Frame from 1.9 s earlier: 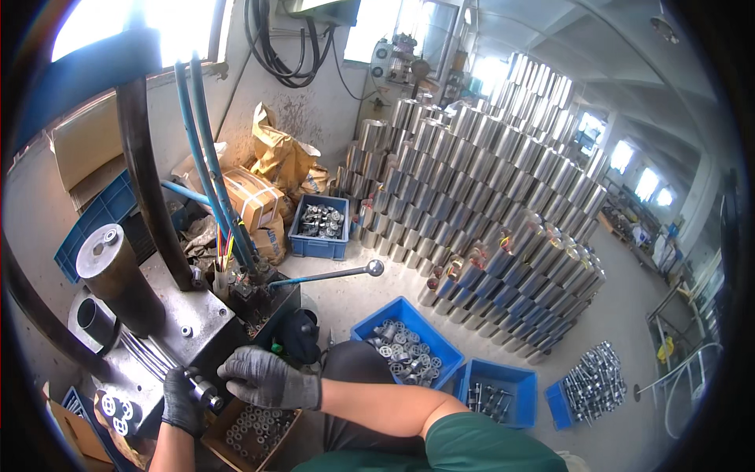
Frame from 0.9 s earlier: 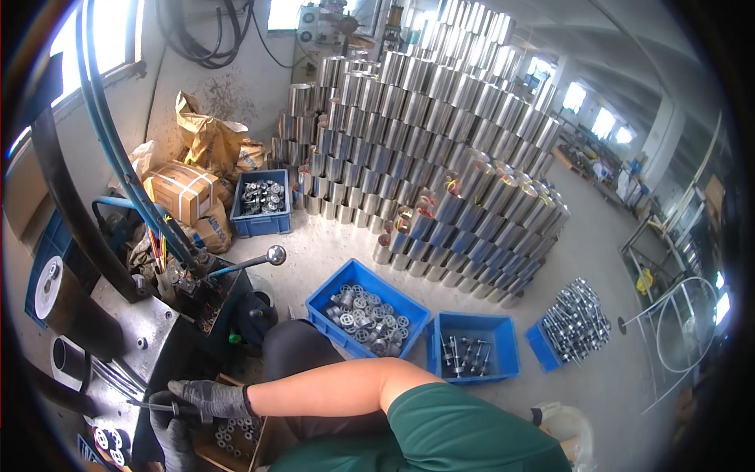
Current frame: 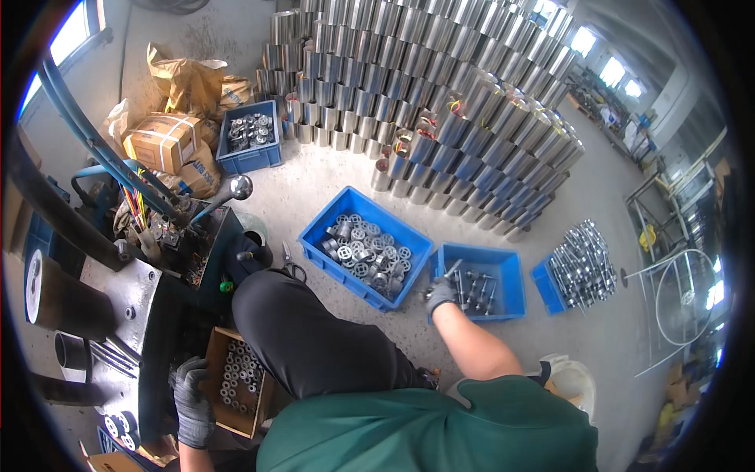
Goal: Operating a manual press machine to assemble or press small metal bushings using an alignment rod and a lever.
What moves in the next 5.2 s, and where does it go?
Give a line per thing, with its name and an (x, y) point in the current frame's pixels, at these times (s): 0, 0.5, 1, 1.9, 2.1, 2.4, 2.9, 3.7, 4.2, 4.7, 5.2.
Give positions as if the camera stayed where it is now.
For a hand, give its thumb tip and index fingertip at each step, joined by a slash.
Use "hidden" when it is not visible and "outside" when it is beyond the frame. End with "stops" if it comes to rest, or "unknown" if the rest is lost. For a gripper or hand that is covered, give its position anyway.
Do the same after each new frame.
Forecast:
steel shaft with fitted rotor: (446, 277) (460, 287) hidden hidden hidden hidden hidden hidden hidden hidden hidden
thin steel shaft: (112, 360) (112, 360) (112, 360) (112, 360) (110, 375) (105, 383) (104, 344) (140, 349) (133, 346) stops
small metal ring: hidden hidden hidden (144, 302) (151, 304) (138, 305) (120, 296) (125, 330) stops
left hand: (204, 386)/(206, 373) (228, 391)/(222, 377) (225, 381)/(209, 377) (152, 382)/(146, 372) (139, 378)/(131, 373) (90, 379)/(86, 376) (128, 361)/(121, 358) (160, 371)/(150, 362) (157, 370)/(150, 368) stops
right hand: (436, 275)/(432, 279) (459, 278)/(460, 279) (273, 253)/(256, 255) (155, 309)/(149, 301) (156, 307)/(151, 300) (142, 309)/(139, 300) (121, 295)/(121, 291) (119, 328)/(120, 327) (125, 344)/(124, 334) (120, 344)/(116, 334) (115, 332)/(115, 328)

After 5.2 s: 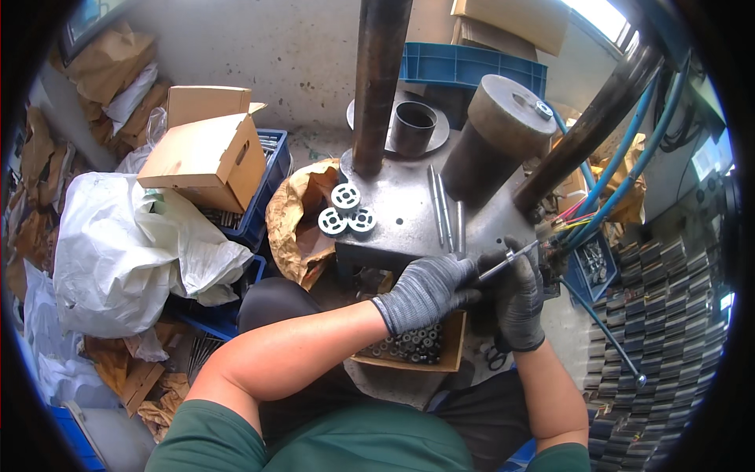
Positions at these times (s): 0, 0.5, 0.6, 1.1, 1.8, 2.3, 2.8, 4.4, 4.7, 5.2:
thin steel shaft: (501, 264) (504, 261) (510, 262) (535, 238) (410, 184) (395, 180) (374, 251) (466, 273) (454, 299) (451, 302)
round slotted metal rotor: (361, 221) (361, 221) (361, 221) (361, 221) (361, 221) (365, 216) (359, 223) (476, 312) (450, 353) (447, 351)
small metal ring: (511, 256) (486, 269) (491, 269) hidden hidden hidden hidden (463, 259) (452, 301) (449, 302)
left hand: (478, 294)/(466, 275) (481, 292)/(473, 272) (479, 290)/(472, 270) (363, 175)/(355, 168) (371, 183)/(355, 176) (372, 187)/(352, 173) (371, 191)/(353, 181) (484, 288)/(485, 281) (462, 323)/(462, 325) (458, 323)/(459, 325)
right hand: (522, 255)/(505, 238) (498, 263)/(477, 256) (501, 260)/(483, 253) (535, 223)/(528, 224) (397, 166)/(396, 173) (368, 184)/(368, 190) (355, 251)/(353, 236) (527, 314)/(522, 281) (542, 313)/(551, 292) (522, 312)/(523, 299)

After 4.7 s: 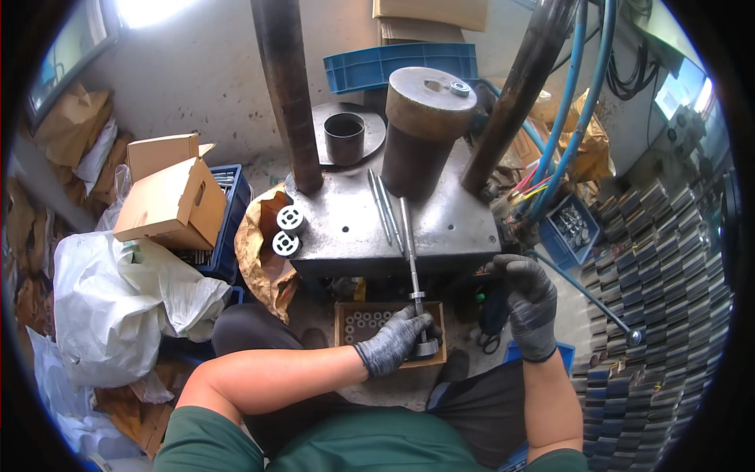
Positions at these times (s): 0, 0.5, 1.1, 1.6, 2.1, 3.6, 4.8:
thin steel shaft: (416, 293) (415, 296) (403, 278) (415, 128) (417, 56) (438, 56) (445, 57)
round slotted metal rotor: (425, 346) (422, 344) (410, 318) (450, 144) (436, 82) hidden hidden
steel pressing tube: (407, 227) (408, 227) (405, 214) (379, 95) (412, 5) (446, 5) (456, 9)
blue lever with ball knob: (587, 294) (587, 294) (587, 294) (587, 294) (587, 294) (556, 304) (563, 301)
small metal ring: (416, 295) (415, 296) (402, 271) (413, 123) (420, 45) (440, 44) (447, 48)
left hand: (430, 315)/(432, 317) (427, 315)/(430, 317) (415, 288)/(415, 295) (431, 139)/(434, 125) (430, 63)/(429, 61) (448, 58)/(441, 57) (454, 57)/(444, 57)
right hand: (505, 290)/(506, 268) (483, 293)/(481, 280) (456, 305)/(463, 303) (445, 318)/(438, 309) (434, 331)/(432, 319) (558, 372)/(559, 363) (572, 369)/(569, 359)

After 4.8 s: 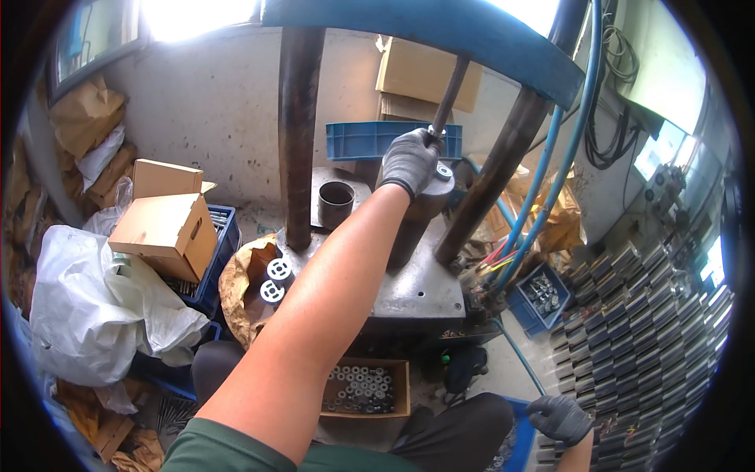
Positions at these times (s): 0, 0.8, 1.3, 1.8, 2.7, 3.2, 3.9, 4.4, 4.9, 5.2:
thin steel shaft: (433, 142) (430, 143) (427, 145) stops
blue lever with ball knob: (524, 360) (553, 329) (522, 361) (524, 356) (524, 355) (554, 320) (545, 300) (556, 308) (555, 342) (555, 343)
left hand: (440, 143)/(432, 141) (429, 129)/(427, 131) (436, 126)/(436, 130) (432, 128)/(434, 130) (429, 133)/(433, 136) (430, 133)/(434, 136) (426, 137)/(426, 120) (369, 389)/(367, 381) (346, 392)/(347, 385) (342, 392)/(342, 391)
right hand: (531, 418)/(529, 411) (602, 303)/(601, 289) (531, 419)/(529, 411) (539, 410)/(534, 403) (541, 407)/(536, 398) (609, 278)/(611, 269) (599, 237)/(597, 227) (609, 260)/(606, 245) (606, 337)/(605, 322) (602, 342)/(602, 327)

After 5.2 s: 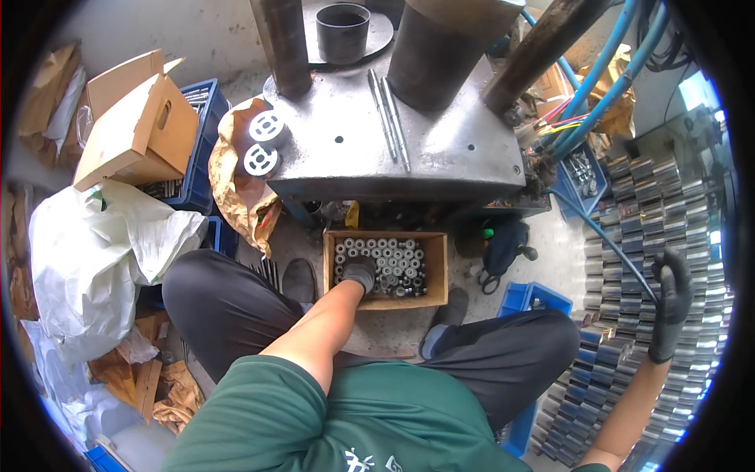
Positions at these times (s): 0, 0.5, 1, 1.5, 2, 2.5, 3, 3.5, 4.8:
blue lever with ball knob: (613, 244) (610, 240) (606, 245) (609, 246) (609, 248) (607, 247) (604, 248) (598, 245) (605, 248)
left hand: (368, 270)/(367, 269) (364, 268)/(364, 263) (366, 277)/(368, 269) (363, 277)/(369, 269) (365, 270)/(366, 260) (360, 280)/(358, 269) (364, 275)/(363, 265) (369, 276)/(368, 267) (446, 142)/(452, 112)
right hand: (666, 267)/(667, 249) (665, 268)/(667, 246) (653, 279)/(654, 261) (654, 276)/(653, 258) (655, 276)/(656, 257) (655, 276)/(655, 256) (652, 276)/(652, 258) (643, 278)/(642, 263) (499, 243)/(493, 236)

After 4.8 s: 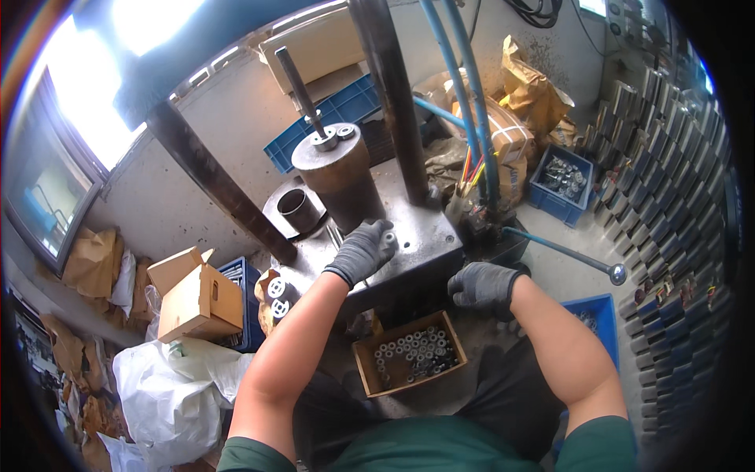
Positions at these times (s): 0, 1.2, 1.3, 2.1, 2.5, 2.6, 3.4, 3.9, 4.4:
left hand: (390, 250)/(386, 227) (342, 287)/(339, 270) (341, 288)/(339, 272) (345, 294)/(344, 281) (345, 294)/(345, 282) (347, 294)/(347, 283) (346, 296)/(345, 288) (348, 295)/(348, 283) (368, 278)/(366, 263)
right hand: (457, 299)/(456, 296) (393, 374)/(392, 362) (392, 374)/(393, 360) (398, 372)/(392, 360) (399, 370)/(400, 360) (397, 370)/(400, 359) (393, 376)/(392, 366) (388, 371)/(390, 359) (438, 339)/(432, 329)

